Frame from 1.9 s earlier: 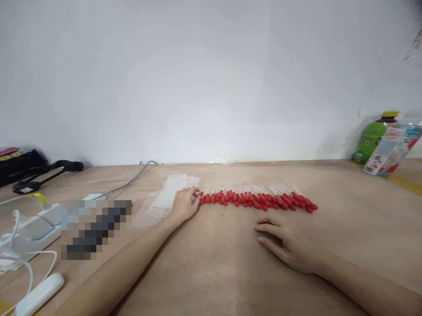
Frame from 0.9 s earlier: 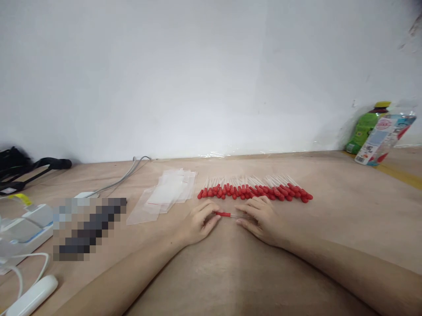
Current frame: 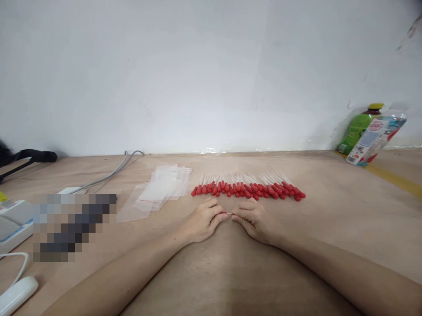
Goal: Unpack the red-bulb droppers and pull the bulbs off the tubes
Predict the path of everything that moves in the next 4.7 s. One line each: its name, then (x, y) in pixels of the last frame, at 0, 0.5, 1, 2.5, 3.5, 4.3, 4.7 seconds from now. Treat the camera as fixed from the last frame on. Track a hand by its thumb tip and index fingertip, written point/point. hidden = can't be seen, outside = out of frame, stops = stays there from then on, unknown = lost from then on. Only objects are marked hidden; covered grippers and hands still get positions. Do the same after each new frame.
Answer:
red rubber bulb: (223, 214) (223, 216) (224, 217) (192, 199) hidden hidden hidden
clear dropper tube: (232, 216) (231, 217) (233, 217) (223, 198) (224, 208) stops
red rubber bulb: hidden hidden hidden hidden (204, 186) (219, 207) (223, 213)
clear dropper tube: hidden hidden hidden hidden (210, 178) (234, 208) (235, 212)
left hand: (227, 214)/(225, 220) (225, 216)/(224, 223) (222, 219)/(223, 221) (196, 199)/(195, 199) (214, 186)/(209, 184) (215, 210)/(214, 209) (228, 219)/(230, 210)
right hand: (235, 216)/(234, 221) (237, 219)/(233, 220) (239, 220)/(233, 220) (226, 203)/(225, 209) (237, 224)/(235, 218) (236, 216)/(231, 207) (237, 214)/(237, 215)

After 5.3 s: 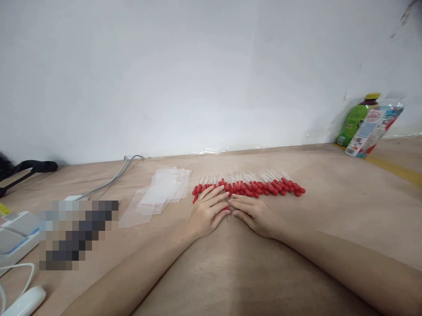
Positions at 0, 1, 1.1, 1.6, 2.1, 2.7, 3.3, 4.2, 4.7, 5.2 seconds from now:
red rubber bulb: (226, 209) (226, 217) (226, 216) (227, 212) (226, 218) (220, 221) (183, 196) hidden hidden hidden
clear dropper tube: (233, 210) (232, 217) (233, 216) (232, 217) (231, 218) (230, 221) (231, 200) (225, 206) stops
left hand: (229, 211)/(232, 207) (227, 218)/(224, 221) (227, 219)/(224, 223) (229, 216)/(233, 208) (227, 219)/(226, 221) (221, 224)/(220, 227) (186, 196)/(187, 189) (195, 191)/(194, 191) (200, 185)/(195, 189) (193, 183)/(190, 186)
right hand: (236, 212)/(226, 203) (241, 218)/(229, 215) (241, 218)/(229, 216) (236, 215)/(227, 208) (240, 218)/(229, 213) (245, 223)/(230, 218) (240, 204)/(235, 203) (222, 216)/(222, 202) (229, 195)/(236, 186) (231, 196)/(236, 189)

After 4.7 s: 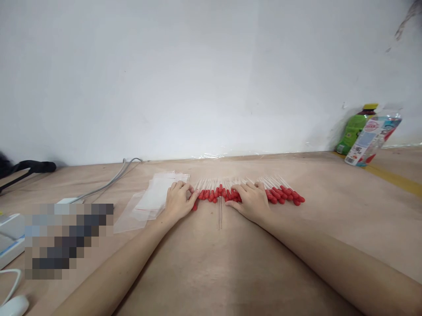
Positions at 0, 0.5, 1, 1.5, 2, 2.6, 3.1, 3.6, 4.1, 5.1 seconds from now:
red rubber bulb: (195, 194) (192, 193) (216, 216) (222, 218) (226, 217) (222, 219) (189, 193) (185, 202) hidden hidden
clear dropper tube: (199, 184) (196, 182) (233, 217) (233, 219) (231, 217) (231, 219) (238, 206) (228, 207) (223, 212) (224, 213)
clear dropper tube: hidden hidden hidden hidden hidden hidden hidden hidden (198, 186) (210, 176)
left hand: (198, 191)/(192, 194) (190, 188)/(187, 192) (214, 218)/(211, 215) (228, 224)/(230, 214) (227, 220)/(231, 216) (221, 219)/(226, 217) (193, 194)/(196, 191) (191, 201)/(184, 199) (191, 193)/(186, 195) (194, 195)/(194, 194)
right hand: (226, 202)/(234, 192) (229, 203)/(233, 196) (236, 228)/(229, 205) (236, 221)/(231, 218) (234, 220)/(231, 220) (240, 221)/(233, 220) (246, 211)/(236, 205) (233, 208)/(229, 210) (221, 226)/(222, 212) (246, 215)/(243, 196)

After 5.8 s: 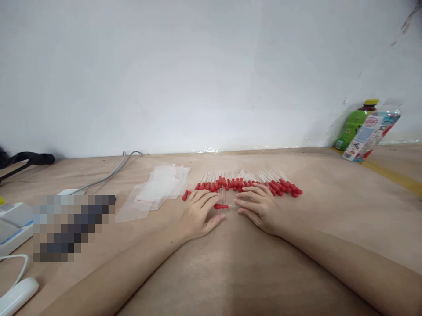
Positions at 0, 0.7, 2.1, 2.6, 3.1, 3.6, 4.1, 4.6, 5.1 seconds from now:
red rubber bulb: (222, 206) (224, 211) (181, 195) stops
clear dropper tube: (235, 207) (231, 212) (234, 196) (227, 201) (225, 204) stops
red rubber bulb: hidden hidden (197, 187) (197, 187) (197, 187) (199, 181) (225, 207) (224, 212) (226, 212)
clear dropper tube: hidden hidden (202, 178) (202, 178) (202, 178) (207, 169) (241, 209) (235, 212) (233, 213)
left hand: (224, 215)/(224, 200) (226, 213)/(229, 210) (181, 185)/(182, 187) (184, 188)/(185, 186) (192, 187)/(191, 188) (198, 182)/(196, 184) (220, 209)/(221, 205) (232, 216)/(234, 210) (230, 214)/(232, 212)
right hand: (240, 209)/(234, 204) (235, 214)/(227, 210) (242, 201)/(236, 199) (229, 209)/(229, 204) (227, 218)/(222, 201) (240, 212)/(235, 201) (241, 213)/(234, 197) (238, 214)/(231, 208) (236, 215)/(230, 214)

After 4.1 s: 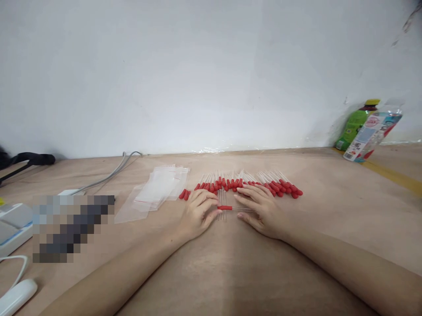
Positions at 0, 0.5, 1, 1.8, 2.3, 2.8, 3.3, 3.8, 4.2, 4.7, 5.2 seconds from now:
red rubber bulb: (225, 208) (224, 213) (226, 213) (225, 216) (224, 219) (181, 180) (177, 190) (178, 191) stops
clear dropper tube: (241, 210) (235, 213) (233, 214) (234, 216) (233, 219) (238, 199) (229, 202) (227, 205) stops
red rubber bulb: hidden hidden hidden hidden hidden (197, 188) (197, 188) (198, 188) (195, 178) (224, 208) (226, 213)
clear dropper tube: hidden hidden hidden hidden hidden (202, 178) (202, 178) (202, 179) (201, 163) (238, 210) (235, 213)
left hand: (220, 211)/(221, 206) (232, 217)/(234, 211) (230, 216)/(232, 213) (230, 218)/(232, 217) (227, 221)/(227, 220) (184, 182)/(186, 179) (184, 183)/(180, 183) (199, 182)/(194, 189) (194, 174)/(193, 179) (223, 210)/(223, 211) (230, 216)/(232, 212)
right hand: (241, 214)/(234, 198) (238, 215)/(231, 209) (236, 216)/(230, 215) (242, 219)/(234, 216) (244, 220)/(235, 217) (248, 205)/(238, 197) (232, 204)/(231, 202) (224, 217)/(227, 204) (237, 212)/(236, 195) (243, 214)/(238, 199) (241, 214)/(236, 211)

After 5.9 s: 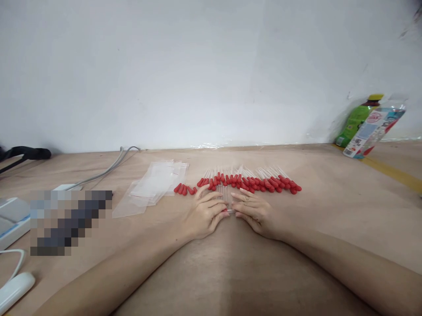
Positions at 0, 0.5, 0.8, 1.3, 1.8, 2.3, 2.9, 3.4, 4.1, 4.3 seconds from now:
red rubber bulb: (226, 211) (221, 213) (197, 191) (171, 183) hidden hidden (174, 187) stops
clear dropper tube: (232, 212) (233, 213) (242, 202) (237, 195) (229, 199) (230, 200) hidden hidden hidden hidden
red rubber bulb: hidden hidden hidden (199, 183) (199, 183) (196, 178) (221, 203) (223, 207) (224, 211) (224, 211)
clear dropper tube: hidden hidden hidden (205, 173) (204, 173) (202, 169) (234, 203) (231, 207) (230, 211) (231, 211)
left hand: (228, 212)/(230, 211) (222, 211)/(224, 210) (197, 188)/(202, 184) (178, 181)/(175, 179) (199, 178)/(195, 182) (197, 175)/(192, 180) (218, 206)/(216, 205) (228, 210)/(228, 206) (227, 213)/(225, 211) (227, 214)/(224, 213)
right hand: (240, 213)/(230, 211) (250, 214)/(237, 208) (254, 205)/(244, 197) (242, 197)/(239, 198) (231, 206)/(230, 201) (232, 207)/(230, 197) (239, 210)/(234, 194) (236, 210)/(231, 204) (236, 215)/(229, 212) (237, 216)/(229, 210)

